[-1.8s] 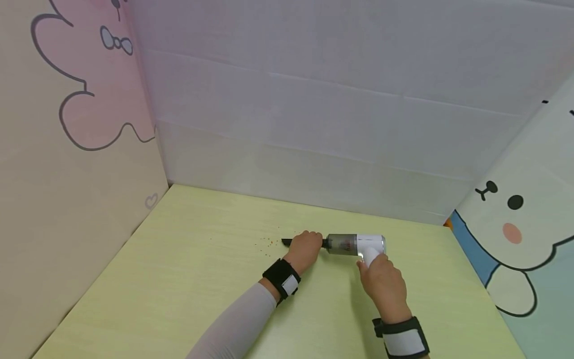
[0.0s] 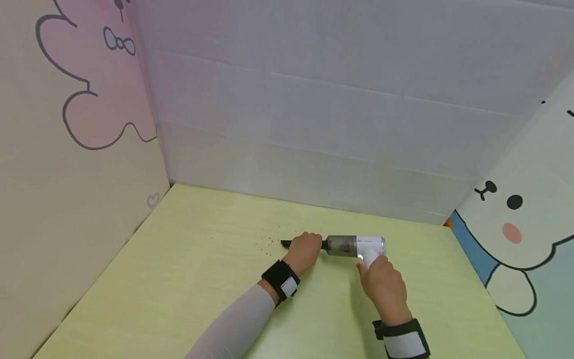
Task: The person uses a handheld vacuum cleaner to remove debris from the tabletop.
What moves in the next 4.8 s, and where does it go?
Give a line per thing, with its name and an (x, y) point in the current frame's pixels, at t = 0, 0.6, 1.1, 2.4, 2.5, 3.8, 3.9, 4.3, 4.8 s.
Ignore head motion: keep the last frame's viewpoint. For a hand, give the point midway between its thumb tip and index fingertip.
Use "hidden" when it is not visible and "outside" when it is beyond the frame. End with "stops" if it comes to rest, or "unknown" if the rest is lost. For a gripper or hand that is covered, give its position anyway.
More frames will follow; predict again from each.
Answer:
white handheld vacuum cleaner: (344, 246) (345, 247) (345, 248) (342, 250) stops
left hand: (315, 248) (314, 249) (315, 249) (313, 252) (313, 253) (307, 257) stops
right hand: (369, 270) (370, 271) (369, 272) (368, 274) stops

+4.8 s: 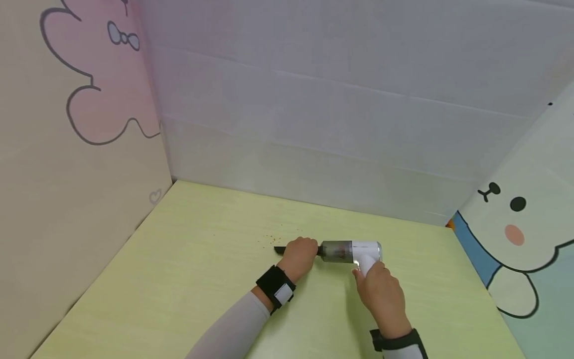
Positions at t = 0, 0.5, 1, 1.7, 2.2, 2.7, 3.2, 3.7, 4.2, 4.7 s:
white handheld vacuum cleaner: (340, 251) (343, 248) (346, 245) (344, 242) (343, 240) stops
left hand: (310, 255) (314, 250) (316, 247) (315, 244) (313, 242) stops
right hand: (365, 275) (368, 272) (369, 270) (367, 267) (365, 265) stops

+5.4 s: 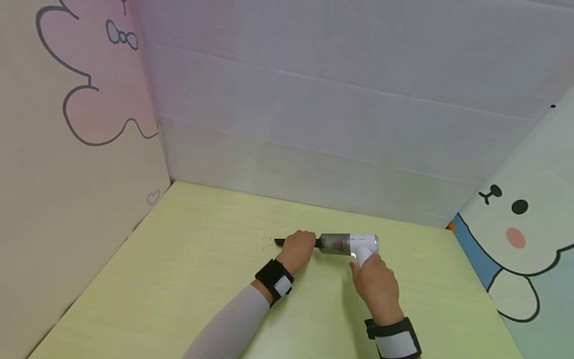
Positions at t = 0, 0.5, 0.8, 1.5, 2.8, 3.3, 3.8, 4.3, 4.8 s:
white handheld vacuum cleaner: (338, 244) (336, 245) (335, 246) (331, 249) (336, 249) (342, 245) (344, 235) stops
left hand: (309, 246) (307, 248) (305, 248) (302, 253) (306, 252) (313, 246) (316, 235) stops
right hand: (362, 269) (361, 270) (359, 270) (356, 273) (361, 274) (366, 270) (365, 260) (364, 256) (364, 256)

